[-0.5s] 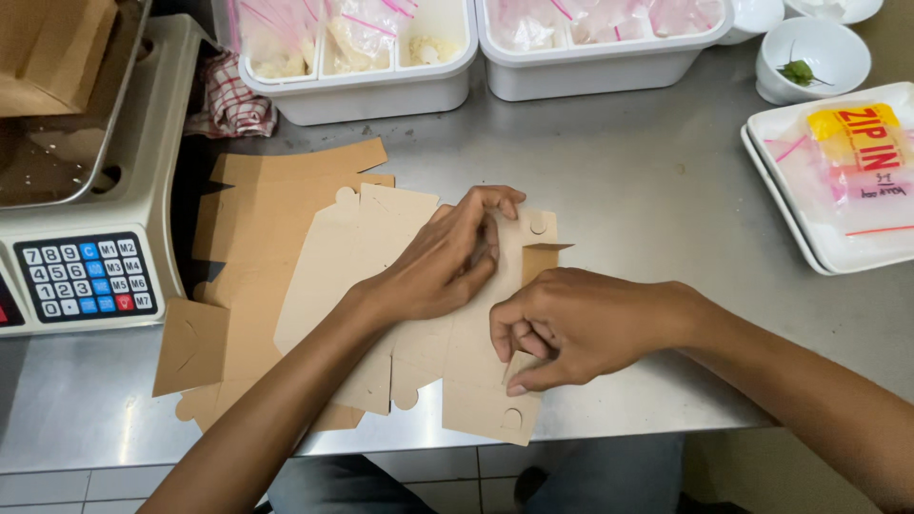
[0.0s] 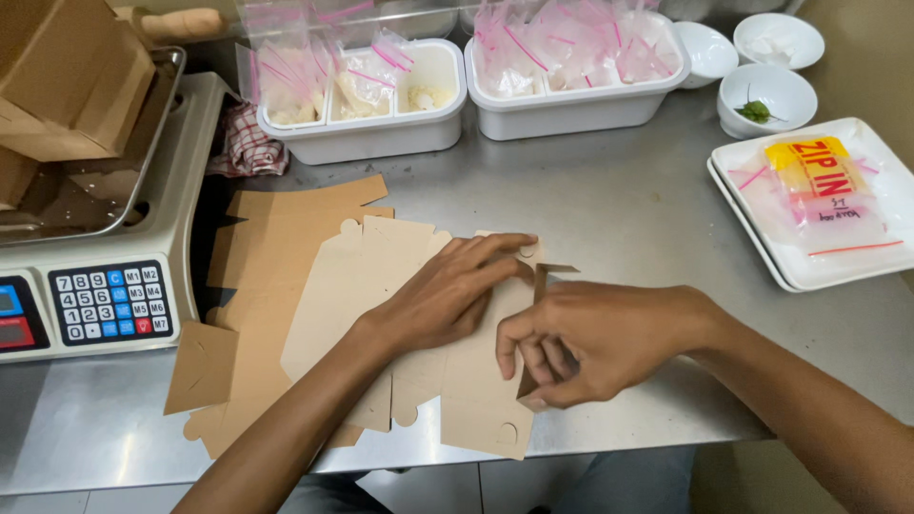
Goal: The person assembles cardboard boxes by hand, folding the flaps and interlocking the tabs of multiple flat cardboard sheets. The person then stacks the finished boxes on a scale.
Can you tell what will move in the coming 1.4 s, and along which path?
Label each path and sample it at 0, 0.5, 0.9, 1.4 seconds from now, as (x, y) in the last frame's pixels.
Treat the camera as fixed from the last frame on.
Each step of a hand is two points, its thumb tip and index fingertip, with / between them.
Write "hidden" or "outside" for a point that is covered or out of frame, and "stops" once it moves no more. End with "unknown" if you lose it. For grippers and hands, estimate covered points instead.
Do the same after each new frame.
left hand: (485, 281)/(532, 276) (562, 395)/(547, 334) (556, 457)/(527, 410) (556, 431)/(595, 394)
right hand: (532, 406)/(513, 388) (535, 228)/(575, 249) (542, 271)/(544, 284) (570, 268)/(548, 248)

